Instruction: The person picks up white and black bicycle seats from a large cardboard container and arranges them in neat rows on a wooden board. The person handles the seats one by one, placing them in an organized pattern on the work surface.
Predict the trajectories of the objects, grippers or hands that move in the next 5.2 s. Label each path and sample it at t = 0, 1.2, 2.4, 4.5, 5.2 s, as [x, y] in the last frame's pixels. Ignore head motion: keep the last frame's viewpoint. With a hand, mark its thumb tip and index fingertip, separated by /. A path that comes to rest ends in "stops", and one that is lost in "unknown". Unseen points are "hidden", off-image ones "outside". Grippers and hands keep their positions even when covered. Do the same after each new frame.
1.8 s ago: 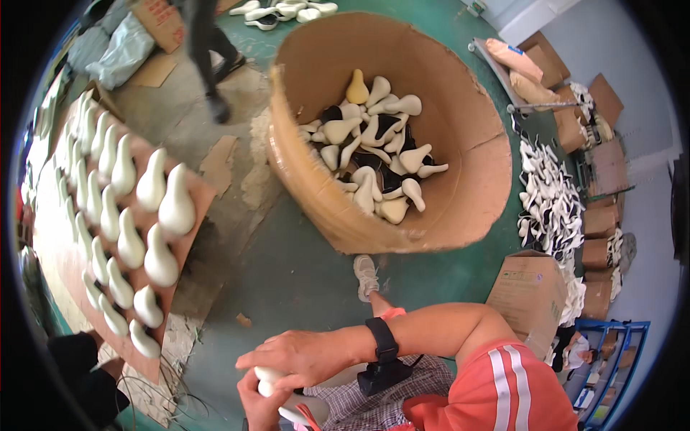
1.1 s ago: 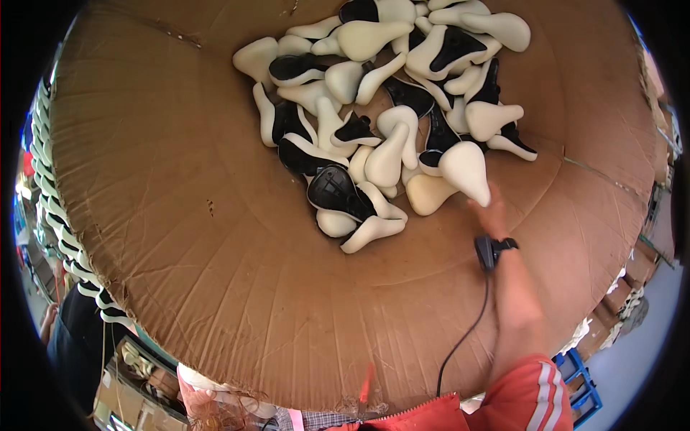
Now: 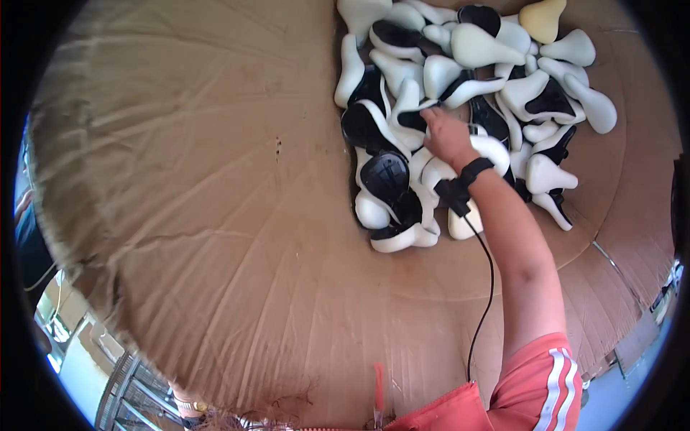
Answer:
white bicycle seat: [437, 176] hidden hidden [91, 236] [91, 236]
white bicycle seat: [415, 119] [410, 106] hidden [70, 206] [70, 206]
white bicycle seat: hidden hidden [122, 299] [70, 170] [73, 174]
white bicycle seat: hidden outside [148, 330] [79, 277] [73, 218]
white bicycle seat: hidden [174, 412] [121, 373] [57, 305] [48, 263]
left hand: [184, 385]/[175, 356] outside/[182, 430] [118, 352]/[116, 339] [61, 299]/[61, 290] [49, 245]/[50, 234]
right hand: [434, 131]/[427, 114] [397, 136]/[398, 122] unknown

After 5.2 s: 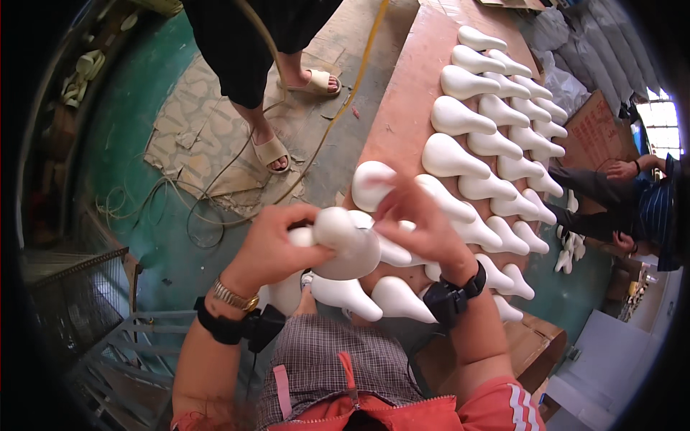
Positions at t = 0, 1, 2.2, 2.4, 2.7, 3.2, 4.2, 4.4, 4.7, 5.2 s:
white bicycle seat: [347, 242] [416, 138] [416, 138] [416, 138] [416, 138] hidden hidden hidden hidden hidden
white bicycle seat: [289, 282] [397, 83] [421, 73] [422, 92] [466, 116] hidden hidden hidden hidden hidden
left hand: [333, 257]/[331, 225] [389, 41]/[370, 42] [258, 219]/[252, 207] [267, 219]/[261, 204] [276, 238]/[268, 218] [439, 366]/[437, 361] [523, 402]/[524, 400] [494, 378]/[492, 373] [455, 352]/[454, 345] [481, 346]/[483, 338]
right hand: [376, 232]/[376, 176] [410, 79]/[428, 52] [440, 76]/[438, 78] [434, 93]/[431, 102] [474, 158]/[463, 150] [451, 416]/[450, 412] [455, 395]/[450, 396] [450, 380]/[442, 382] [442, 371]/[433, 370] [449, 374]/[442, 372]

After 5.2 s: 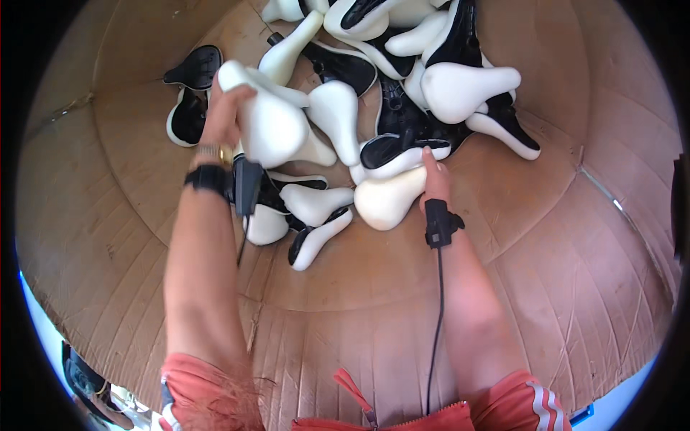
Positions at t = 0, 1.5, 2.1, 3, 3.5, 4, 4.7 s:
white bicycle seat: [266, 119] hidden hidden outside outside outside outside

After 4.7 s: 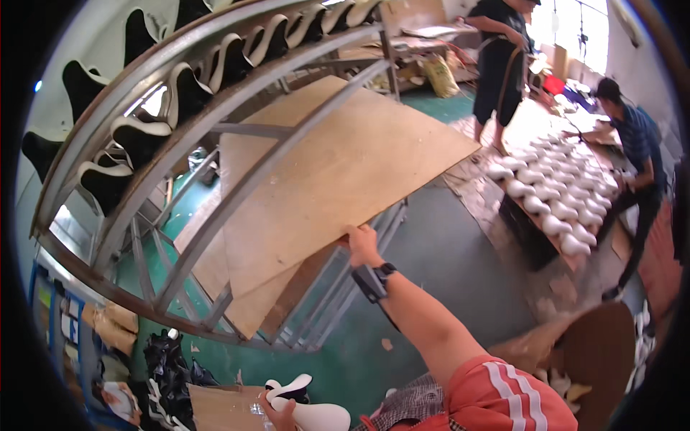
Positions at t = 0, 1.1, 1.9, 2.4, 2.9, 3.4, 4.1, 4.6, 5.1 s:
plywood board: [329, 172] [538, 410] [536, 404] [543, 404] stops
white bicycle seat: hidden hidden hidden hidden [616, 392] [618, 353] [632, 342] stops
white bicycle seat: [293, 386] outside hidden hidden [611, 396] [604, 356] [615, 327] [612, 323] [623, 323]
white bicycle seat: hidden hidden hidden hidden hidden [603, 368] [608, 340] [604, 342] [614, 366]
white bicycle seat: [317, 417] outside hidden hidden [587, 419] [586, 378] [593, 351] [589, 354] [607, 360]
left hand: [291, 400]/[274, 391] outside unknown

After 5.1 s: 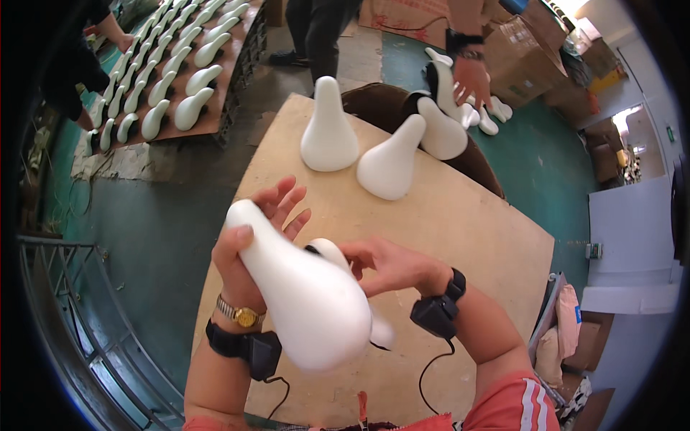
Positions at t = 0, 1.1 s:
white bicycle seat: [350, 286] [445, 189]
white bicycle seat: [305, 293] [376, 216]
left hand: [246, 228]/[277, 186] [353, 161]/[341, 142]
right hand: [346, 284]/[321, 245] [388, 223]/[387, 195]

